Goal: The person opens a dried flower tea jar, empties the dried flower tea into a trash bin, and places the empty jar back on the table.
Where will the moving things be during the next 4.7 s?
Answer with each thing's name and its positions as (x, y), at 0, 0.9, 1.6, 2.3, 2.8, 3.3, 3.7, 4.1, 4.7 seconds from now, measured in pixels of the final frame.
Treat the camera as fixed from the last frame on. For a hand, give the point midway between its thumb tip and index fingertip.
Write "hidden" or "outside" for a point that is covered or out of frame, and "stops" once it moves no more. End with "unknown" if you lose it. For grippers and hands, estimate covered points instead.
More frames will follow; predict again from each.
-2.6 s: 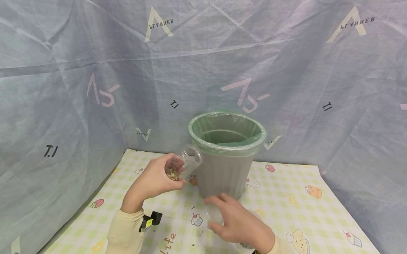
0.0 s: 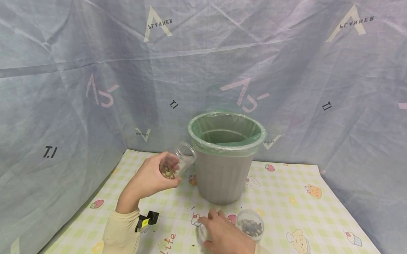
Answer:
tall clear plastic jar: (178, 161) (177, 161) (176, 160) (175, 156) (175, 154) (176, 151) (181, 149) (184, 147) (187, 144)
left hand: (180, 172) (179, 172) (179, 171) (178, 168) (180, 164) (182, 161) (185, 158) (188, 157) (189, 155)
right hand: (200, 237) (202, 241) (200, 243) (199, 242) (199, 227) (205, 217) (208, 211) (212, 200) (224, 178)

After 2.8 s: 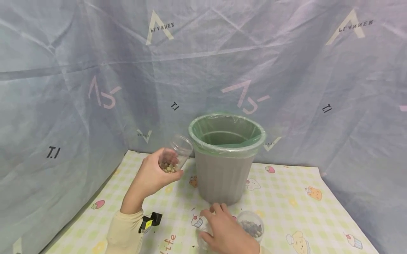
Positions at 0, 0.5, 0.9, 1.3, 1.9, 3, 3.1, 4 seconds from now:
tall clear plastic jar: (176, 155) (177, 152) (181, 150) (184, 148) (188, 146) (192, 141) (192, 140) (196, 128)
left hand: (180, 165) (183, 162) (186, 159) (188, 158) (190, 156) (193, 152) (193, 151) (194, 139)
right hand: (199, 228) (205, 218) (208, 212) (212, 201) (223, 178) (231, 151) stops

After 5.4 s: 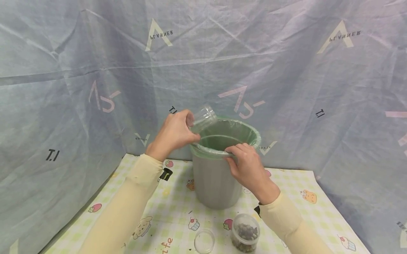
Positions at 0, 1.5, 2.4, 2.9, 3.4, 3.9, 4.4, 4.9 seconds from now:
tall clear plastic jar: (200, 120) (203, 120) (205, 126) (204, 125) (205, 124) (209, 125) (212, 128) (215, 131)
left hand: (196, 130) (197, 124) (197, 123) (197, 121) (199, 120) (203, 118) (209, 120) (216, 123)

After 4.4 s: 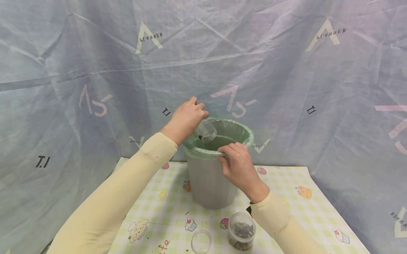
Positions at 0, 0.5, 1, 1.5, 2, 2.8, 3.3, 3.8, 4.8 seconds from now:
tall clear plastic jar: (204, 128) (208, 131) (207, 131) (205, 128) (205, 124) (202, 109) (195, 107) (186, 111) (181, 142)
left hand: (201, 120) (209, 122) (207, 123) (202, 122) (197, 123) (196, 122) (195, 119) (192, 121) (189, 151)

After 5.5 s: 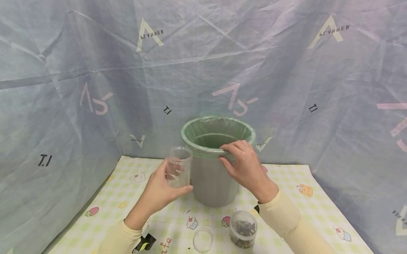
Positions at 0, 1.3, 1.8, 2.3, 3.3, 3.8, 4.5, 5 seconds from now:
tall clear plastic jar: (179, 168) (181, 210) (180, 214) (179, 218) (178, 221) stops
left hand: (188, 175) (186, 215) (185, 220) (186, 223) (183, 230) (180, 224) (177, 212) (184, 201)
right hand: (221, 155) (221, 154) (221, 154) (221, 153) (230, 151) (237, 153) (247, 159) (250, 171)

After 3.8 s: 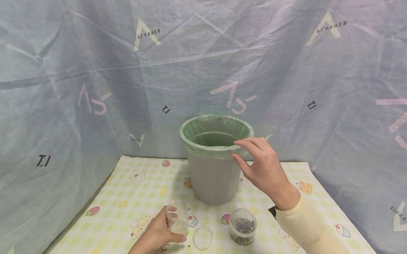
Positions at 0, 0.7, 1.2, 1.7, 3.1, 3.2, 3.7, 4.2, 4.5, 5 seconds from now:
left hand: (180, 223) (176, 210) (183, 199) (205, 196) (238, 220) (238, 220) (237, 222) (240, 226) (241, 230) (242, 231)
right hand: (235, 151) (244, 157) (248, 168) (256, 180) (261, 194) (261, 194) (259, 198) stops

